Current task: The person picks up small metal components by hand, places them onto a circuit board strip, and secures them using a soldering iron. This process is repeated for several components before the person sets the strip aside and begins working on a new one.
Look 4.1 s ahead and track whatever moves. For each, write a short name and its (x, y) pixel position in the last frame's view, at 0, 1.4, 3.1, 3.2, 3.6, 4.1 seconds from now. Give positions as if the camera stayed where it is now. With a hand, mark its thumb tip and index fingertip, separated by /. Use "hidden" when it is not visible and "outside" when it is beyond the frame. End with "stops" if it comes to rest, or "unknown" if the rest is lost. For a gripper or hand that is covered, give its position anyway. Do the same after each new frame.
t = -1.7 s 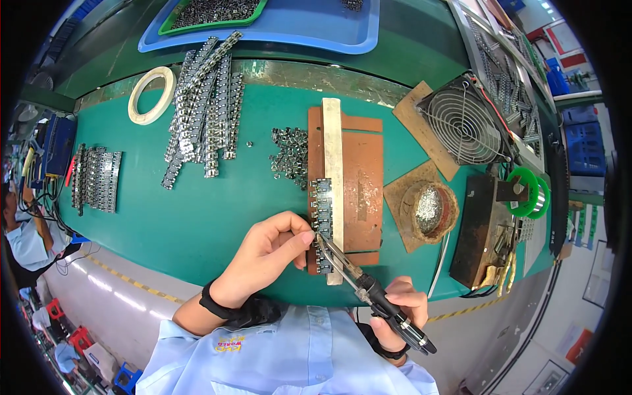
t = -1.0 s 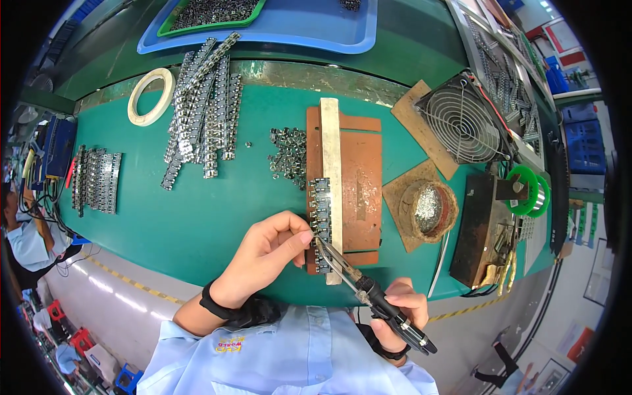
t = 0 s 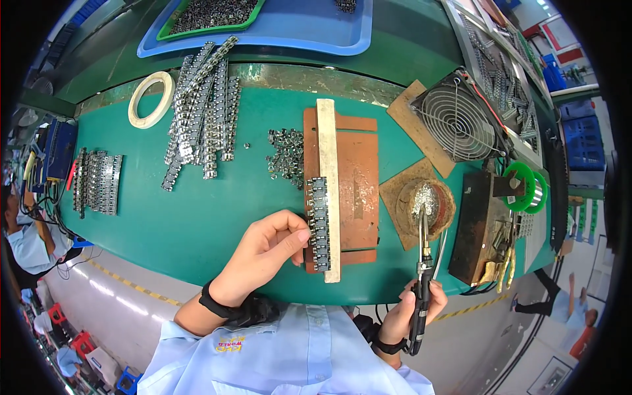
black soldering iron: (424, 276) (404, 270) (403, 269) (403, 269) (403, 268) (397, 290)
small metal component: hidden (272, 208) (311, 252) stops
right hand: (407, 293)/(429, 283) (388, 289)/(412, 276) (387, 287)/(411, 276) (387, 287)/(411, 276) (387, 287)/(411, 275) (382, 313)/(409, 297)

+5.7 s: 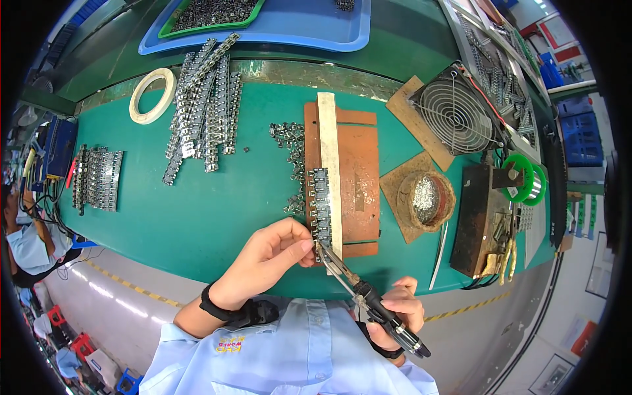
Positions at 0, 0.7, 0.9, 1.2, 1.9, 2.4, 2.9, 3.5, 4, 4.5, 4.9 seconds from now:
black soldering iron: (369, 299) (370, 302) (370, 301) (377, 303) (396, 266) (394, 265) (393, 264) (391, 264) (391, 264) (392, 265) (396, 282)
small metal component: hidden hidden hidden hidden (283, 210) (286, 211) (306, 245) (310, 252) stops
right hand: (361, 321)/(388, 303) (363, 323)/(388, 306) (363, 323)/(388, 306) (366, 325)/(395, 305) (387, 290)/(408, 272) (381, 289)/(404, 272) (380, 285)/(403, 271) (378, 286)/(402, 273) (376, 287)/(402, 273) (377, 288)/(402, 273) (387, 309)/(407, 289)

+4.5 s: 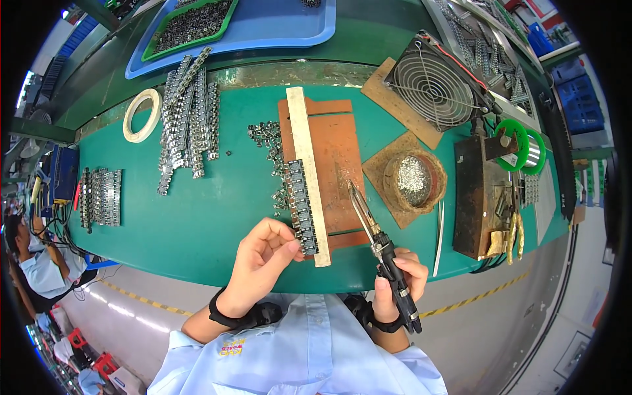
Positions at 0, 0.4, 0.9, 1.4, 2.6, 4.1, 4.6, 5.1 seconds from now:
black soldering iron: (385, 253) (391, 270) (370, 298) (367, 295) (376, 293) (415, 249) stops
right hand: (371, 278)/(398, 261) (383, 299)/(405, 277) (364, 327)/(388, 302) (361, 319)/(385, 299) (366, 322)/(388, 300) (404, 260)/(422, 244) (403, 264)/(422, 249) (400, 269)/(422, 252)

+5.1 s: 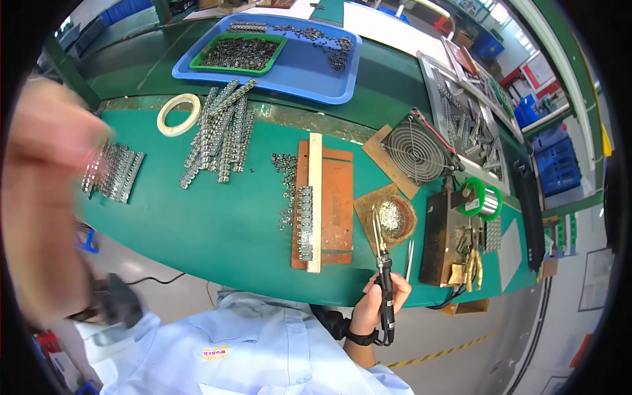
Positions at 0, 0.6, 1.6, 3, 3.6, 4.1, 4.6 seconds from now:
black soldering iron: (385, 272) (381, 272) (380, 271) (348, 316) (343, 312) (345, 312) (348, 312)
right hand: (375, 285)/(393, 276) (369, 289)/(388, 278) (368, 286)/(389, 275) (339, 335)/(362, 318) (335, 331)/(357, 315) (338, 331)/(359, 314) (341, 333)/(362, 316)

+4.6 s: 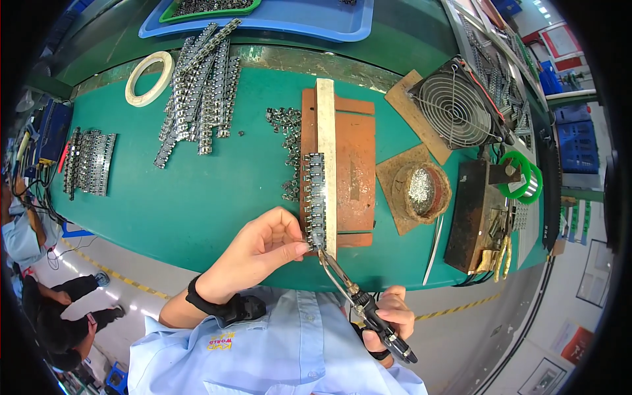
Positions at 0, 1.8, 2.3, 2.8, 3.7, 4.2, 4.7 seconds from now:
black soldering iron: (366, 307) (378, 304) (402, 263) (365, 250) stops
grey circuit board strip: (316, 201) (316, 201) (316, 201) (322, 207) (333, 200) (330, 186) (300, 199)
left hand: (305, 247)/(299, 241) (303, 249)/(305, 253) (296, 235)/(303, 235) (314, 252)/(316, 235) (323, 240)/(320, 228) (322, 228)/(316, 216) (281, 241)/(274, 210)
right hand: (358, 331)/(383, 312) (362, 325)/(389, 305) (374, 281)/(398, 268) (331, 266)/(355, 257) (342, 267)/(361, 258) (344, 262)/(363, 254) (343, 259)/(361, 251)

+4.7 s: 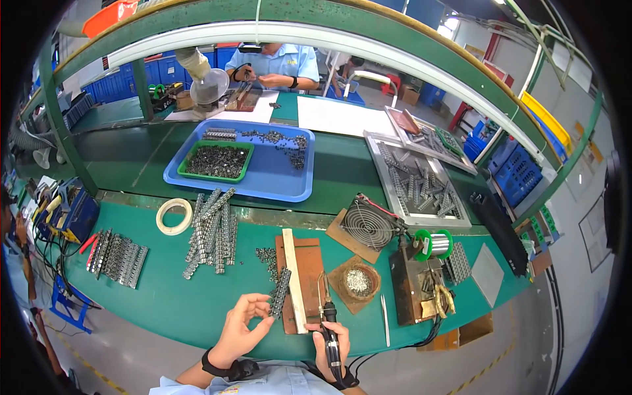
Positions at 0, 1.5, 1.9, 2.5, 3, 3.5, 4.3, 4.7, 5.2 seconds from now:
grey circuit board strip: (280, 293) (143, 271) stops
grey circuit board strip: hidden hidden hidden hidden (188, 257) (189, 257) (304, 327) (307, 335) (309, 355)
left hand: (272, 320)/(266, 301) (130, 292)/(127, 287) (133, 290)/(130, 281) (182, 291)/(177, 283) (185, 275)/(176, 265) (175, 277)/(172, 259) (273, 320)/(274, 315) (285, 333)/(293, 327) (297, 351)/(309, 350)

